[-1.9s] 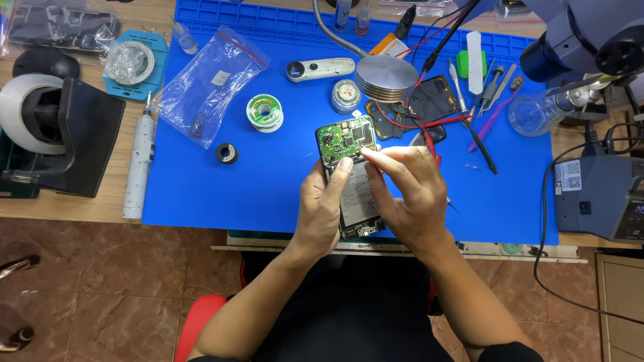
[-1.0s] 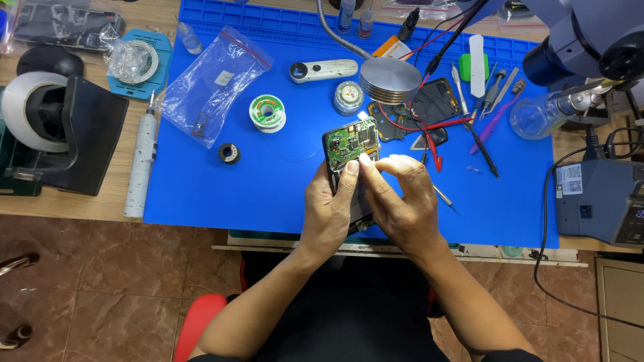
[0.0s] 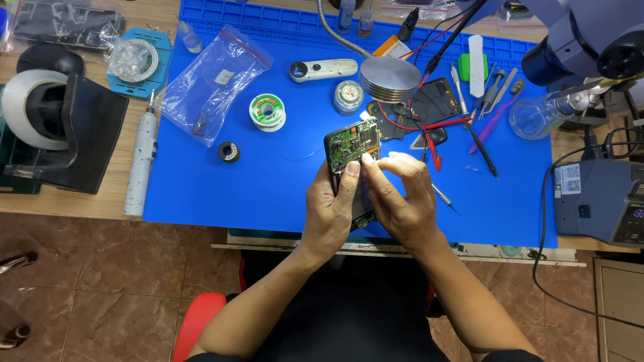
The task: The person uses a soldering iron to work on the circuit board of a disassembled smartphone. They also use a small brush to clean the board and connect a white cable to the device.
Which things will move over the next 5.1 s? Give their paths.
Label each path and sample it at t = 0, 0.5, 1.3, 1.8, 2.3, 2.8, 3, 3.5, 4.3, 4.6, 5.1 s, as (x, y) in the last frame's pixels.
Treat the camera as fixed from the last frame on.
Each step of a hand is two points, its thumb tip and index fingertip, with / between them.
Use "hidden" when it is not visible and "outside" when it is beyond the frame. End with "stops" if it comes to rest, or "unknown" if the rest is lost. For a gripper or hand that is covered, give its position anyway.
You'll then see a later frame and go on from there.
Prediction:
opened smartphone with exposed circuit board: (357, 176) (358, 171) (349, 166) (344, 178) (344, 179) (346, 178) (346, 179) (345, 176) (343, 168) (344, 163) (343, 171)
left hand: (355, 161)/(363, 153) (354, 156)/(364, 143) (345, 142)/(351, 130) (342, 159)/(352, 140) (343, 163)/(353, 142) (344, 162)/(355, 141) (345, 163)/(355, 143) (342, 159)/(353, 140) stops
right hand: (370, 172)/(363, 159) (368, 165)/(358, 152) (375, 153)/(368, 143) (406, 148)/(399, 140) (406, 148)/(399, 139) (556, 84)/(570, 35) unknown

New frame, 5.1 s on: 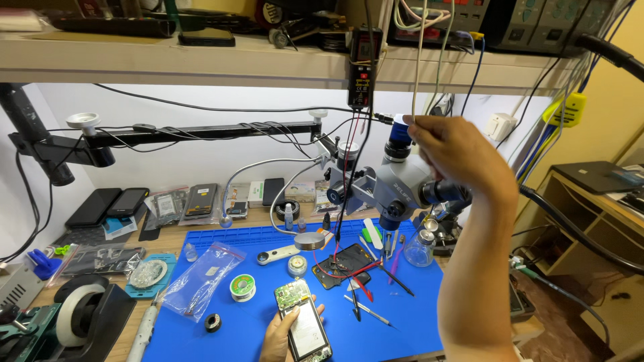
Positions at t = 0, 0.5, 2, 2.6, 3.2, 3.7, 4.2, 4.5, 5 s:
opened smartphone with exposed circuit board: (303, 323) (303, 322) (276, 301) (282, 296) stops
white charging cable: (418, 70) hidden (350, 254) (344, 257) (350, 258) (358, 263) stops
left hand: (299, 308)/(304, 296) (299, 309)/(303, 297) (285, 307)/(270, 288) (297, 311)/(282, 288) (313, 328)/(289, 293) (312, 326)/(292, 295) (312, 319)/(293, 292) stops
right hand: (411, 131)/(399, 127) outside/(451, 30) (321, 326)/(317, 314) (320, 326)/(326, 312) (318, 328)/(331, 323) (328, 327)/(325, 322) (319, 333)/(321, 328) stops

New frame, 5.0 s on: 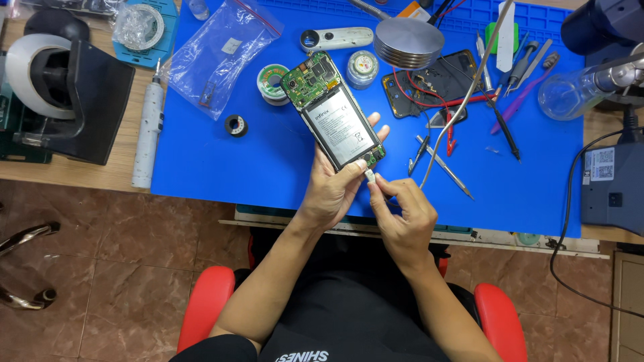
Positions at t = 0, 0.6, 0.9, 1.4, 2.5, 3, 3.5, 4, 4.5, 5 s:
opened smartphone with exposed circuit board: (332, 114) (338, 125) (338, 131) (336, 132) (323, 125) (318, 119) (334, 131) (337, 151) stops
white charging cable: (469, 93) (488, 63) (487, 44) (487, 46) (492, 76) (474, 77) (426, 85) (437, 72) (448, 75) (448, 74)
left hand: (370, 164)/(341, 110) (369, 171)/(353, 122) (368, 175)/(352, 126) (368, 175)/(352, 127) (367, 169)/(334, 121) (360, 166)/(322, 112) (362, 173)/(337, 125) (340, 141)/(327, 114) (346, 136)/(331, 124) (346, 139)/(333, 123)
right hand: (369, 182)/(373, 181) (367, 186)/(374, 177) (366, 187)/(374, 178) (366, 184)/(372, 179) (368, 182)/(373, 177) (366, 182)/(371, 171) (354, 182)/(381, 130) (349, 193)/(377, 147) (344, 193)/(378, 153) (350, 195)/(381, 150)

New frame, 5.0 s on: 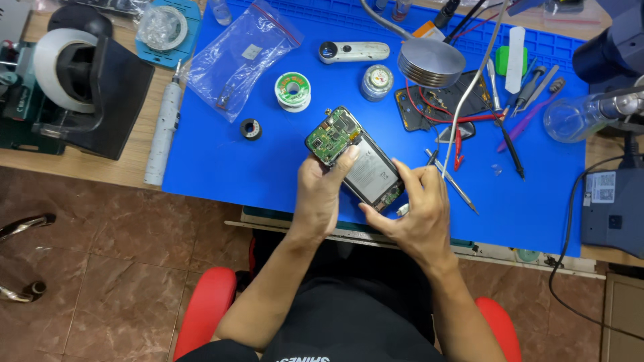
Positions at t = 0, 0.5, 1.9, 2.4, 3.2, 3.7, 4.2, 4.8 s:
opened smartphone with exposed circuit board: (356, 160) (359, 172) (362, 171) (362, 171) (368, 172) stops
white charging cable: (467, 93) (462, 92) (491, 120) (478, 152) (475, 120) (477, 111) (475, 107) (521, 125)
left hand: (365, 149)/(352, 132) (354, 174)/(357, 160) outside/(487, 315) unknown
right hand: (363, 203)/(396, 161) (374, 204)/(389, 160) (421, 181)/(421, 177) (417, 178)/(419, 176) (386, 200)/(404, 169) (386, 204)/(401, 157) (385, 205)/(400, 162) (427, 196)/(435, 192)

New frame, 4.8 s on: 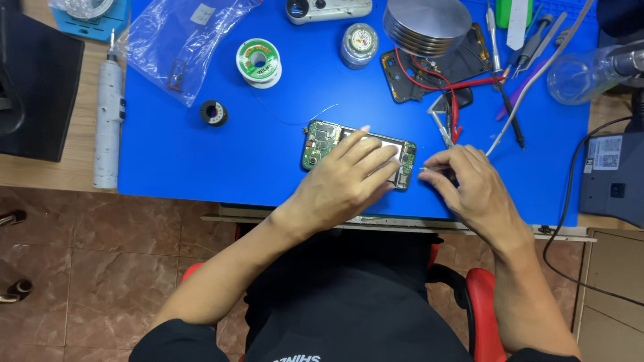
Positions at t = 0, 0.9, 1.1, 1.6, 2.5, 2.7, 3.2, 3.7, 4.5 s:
white charging cable: (525, 88) (515, 96) (514, 97) (513, 97) (512, 95) (513, 95) (520, 88) (509, 92) (513, 89)
left hand: (393, 181)/(397, 163) (405, 189)/(410, 169) (405, 189)/(408, 169) (406, 187)/(410, 169) (407, 177)/(410, 161) (408, 175)/(409, 158) (406, 180)/(407, 161) (408, 169)/(406, 159) (400, 166)/(407, 157)
right hand: (420, 175)/(429, 169) (427, 170)/(424, 163) (427, 168)/(423, 162) (423, 169)/(417, 163) (420, 171)/(420, 158) (419, 171)/(419, 161) (420, 170)/(420, 160) (423, 164)/(423, 156) (423, 162)/(423, 155)

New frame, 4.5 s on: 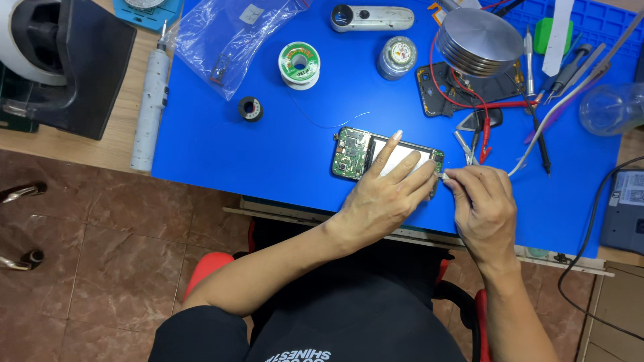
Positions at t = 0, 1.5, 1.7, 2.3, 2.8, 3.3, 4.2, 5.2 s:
opened smartphone with exposed circuit board: (387, 161) (387, 161) (387, 161) (386, 162) (393, 165) (374, 164) stops
white charging cable: (548, 116) (556, 107) (552, 107) (548, 102) (543, 107) stops
left hand: (427, 179)/(434, 172) (431, 196)/(437, 172) (430, 196)/(436, 170) (430, 196)/(434, 176) (401, 187)/(395, 144) (316, 138)/(321, 132) (333, 138)/(333, 133) (336, 132)/(339, 117)
right hand: (448, 178)/(449, 171) (447, 177)/(447, 171) (444, 177)/(445, 170) (444, 175)/(443, 169) (414, 174)/(412, 165) (375, 156)/(368, 152) (377, 159)/(368, 154) (383, 153)/(372, 144)

